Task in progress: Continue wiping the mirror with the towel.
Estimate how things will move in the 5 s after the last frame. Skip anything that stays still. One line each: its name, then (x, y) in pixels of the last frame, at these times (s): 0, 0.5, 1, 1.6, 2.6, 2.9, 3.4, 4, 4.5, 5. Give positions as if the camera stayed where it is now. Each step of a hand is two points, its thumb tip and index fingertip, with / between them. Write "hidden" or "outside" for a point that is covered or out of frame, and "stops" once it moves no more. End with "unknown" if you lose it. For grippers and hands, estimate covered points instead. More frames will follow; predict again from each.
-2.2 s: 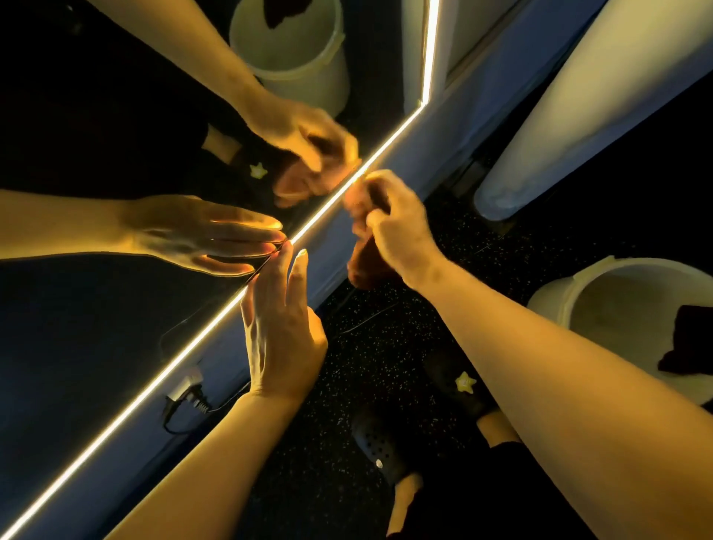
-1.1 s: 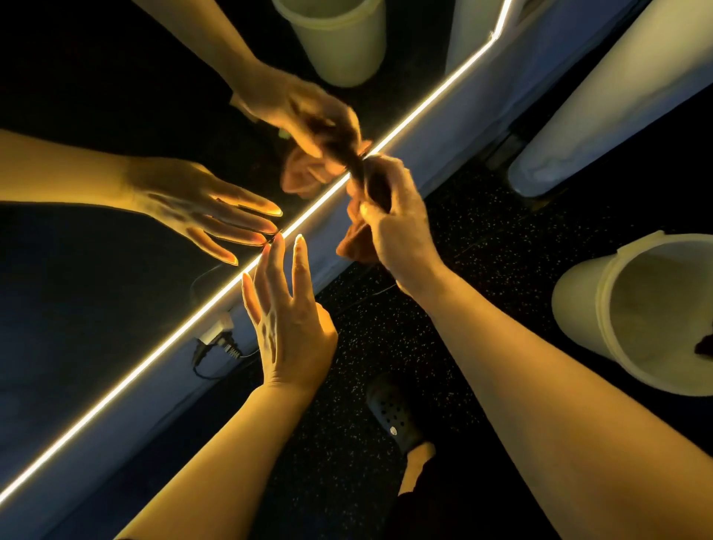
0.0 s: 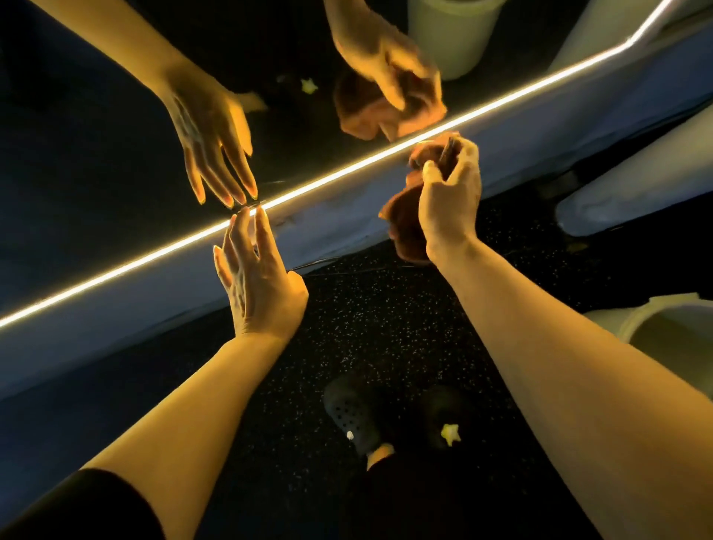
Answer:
reddish-brown towel: (414, 200) (341, 219) (277, 240) (281, 253) (160, 312) (156, 319) (73, 341) (26, 362) outside outside
left hand: (283, 271)/(256, 204) (261, 284)/(242, 224) (211, 301)/(200, 243) (188, 307)/(181, 252) (91, 352)/(73, 298) (78, 363)/(55, 308) (24, 386)/outside outside outside outside
right hand: (436, 173)/(429, 153) (358, 199)/(346, 192) (290, 231)/(281, 214) (290, 239)/(290, 230) (177, 288)/(157, 271) (171, 299)/(154, 280) (97, 321)/(58, 314) (37, 358)/(23, 346) outside outside

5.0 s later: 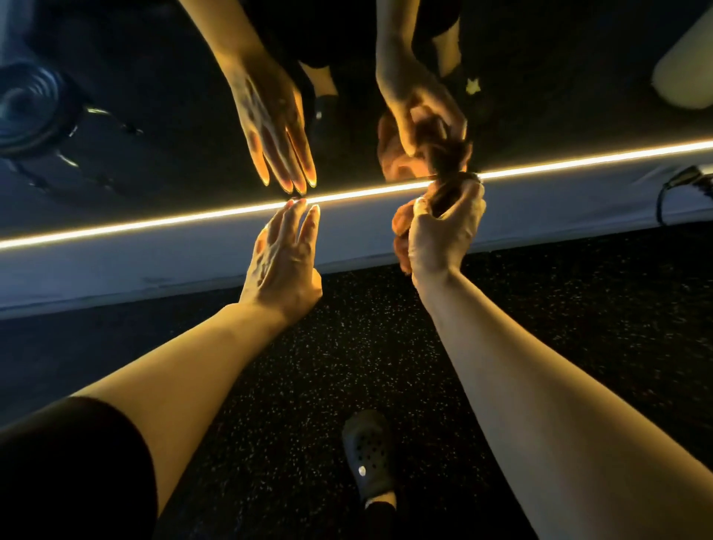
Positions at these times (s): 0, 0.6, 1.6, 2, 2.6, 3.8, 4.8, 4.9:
reddish-brown towel: (421, 214) (358, 234) (194, 251) (172, 276) (96, 279) outside outside outside
left hand: (307, 265)/(310, 201) (256, 276)/(240, 210) (98, 297)/(85, 231) (75, 300)/(55, 234) (7, 329)/outside outside outside outside
right hand: (432, 204)/(442, 183) (368, 229)/(370, 209) (197, 246)/(210, 222) (187, 258)/(184, 239) (107, 252)/(117, 226) outside outside outside

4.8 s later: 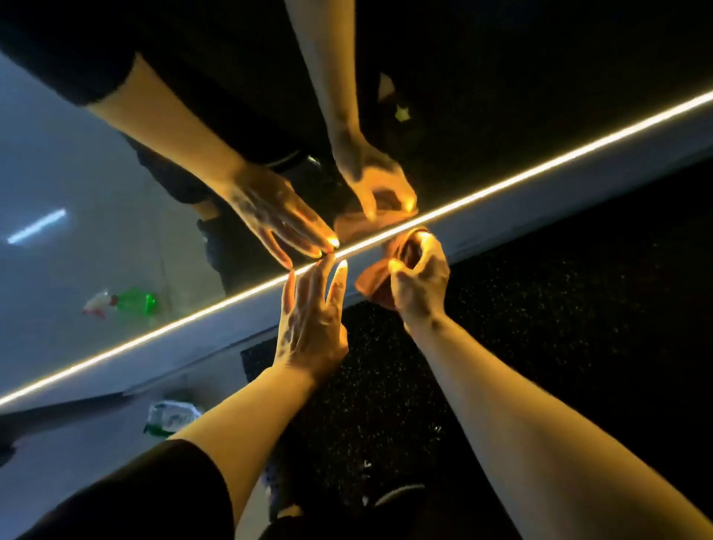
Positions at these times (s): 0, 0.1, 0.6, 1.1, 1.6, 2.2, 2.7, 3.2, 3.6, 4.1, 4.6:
reddish-brown towel: (385, 273) (394, 265) (311, 304) (214, 332) (213, 341) (161, 358) (152, 376) (85, 403) (62, 410) (40, 438) (81, 383)
left hand: (326, 316)/(338, 263) (310, 329)/(327, 273) (204, 389)/(197, 328) (142, 400)/(133, 342) (133, 409)/(118, 355) (101, 418)/(87, 367) (77, 429)/(58, 377) (48, 440)/(25, 390) (21, 455)/outside (35, 430)/(45, 410) (64, 385)/(61, 388)
right hand: (400, 262)/(401, 243) (395, 258)/(405, 241) (324, 277)/(342, 262) (226, 318)/(231, 296) (219, 328)/(225, 315) (169, 347)/(170, 326) (156, 361)/(164, 346) (94, 391)/(90, 378) (58, 390)/(75, 376) (33, 435)/(8, 436) (70, 381)/(72, 393)

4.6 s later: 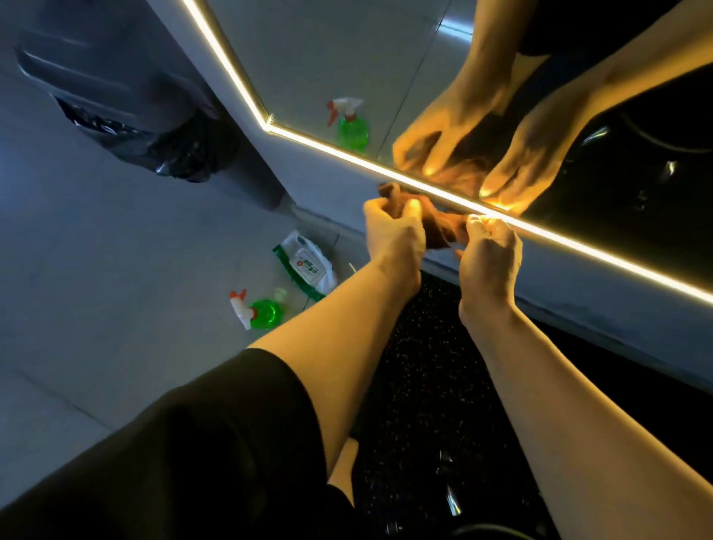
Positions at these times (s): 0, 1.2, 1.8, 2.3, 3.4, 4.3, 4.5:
reddish-brown towel: (429, 217) (313, 175) (276, 165) (233, 91) outside hidden hidden
left hand: (416, 203)/(400, 200) (299, 176)/(293, 152) (270, 166)/(258, 141) (250, 131)/(237, 98) (139, 7)/outside unknown
right hand: (468, 218)/(450, 229) (362, 163)/(379, 163) (291, 159)/(292, 135) (271, 129)/(259, 124) outside unknown

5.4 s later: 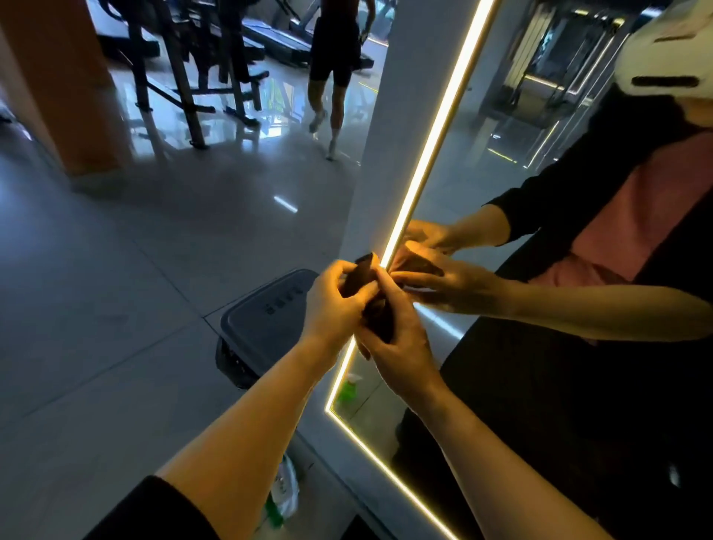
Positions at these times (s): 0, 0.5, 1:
reddish-brown towel: (370, 295) (359, 304) (370, 202)
left hand: (374, 283)/(367, 275) (339, 222)/(352, 222) (322, 165)/(337, 177)
right hand: (355, 317)/(375, 266) (369, 322)/(358, 302) (388, 240)/(375, 225)

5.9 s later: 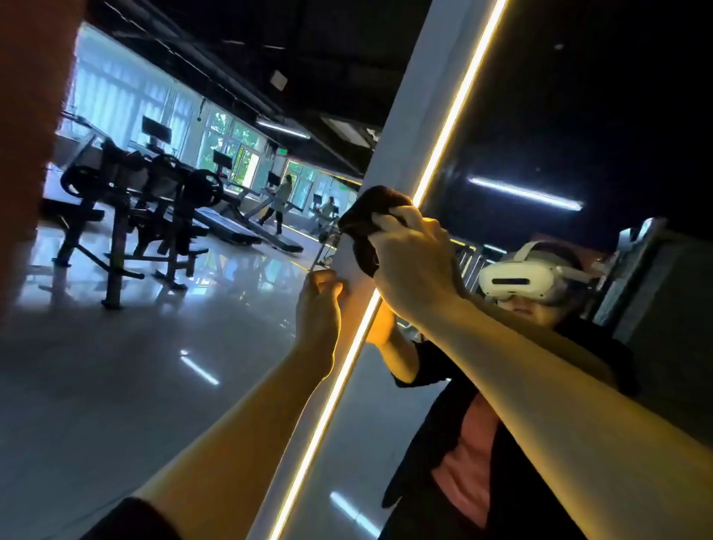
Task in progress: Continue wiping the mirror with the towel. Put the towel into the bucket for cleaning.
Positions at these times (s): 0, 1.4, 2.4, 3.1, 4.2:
reddish-brown towel: (370, 223) outside hidden hidden hidden
left hand: (338, 281)/(346, 273) outside unknown
right hand: (382, 251)/(374, 245) outside unknown

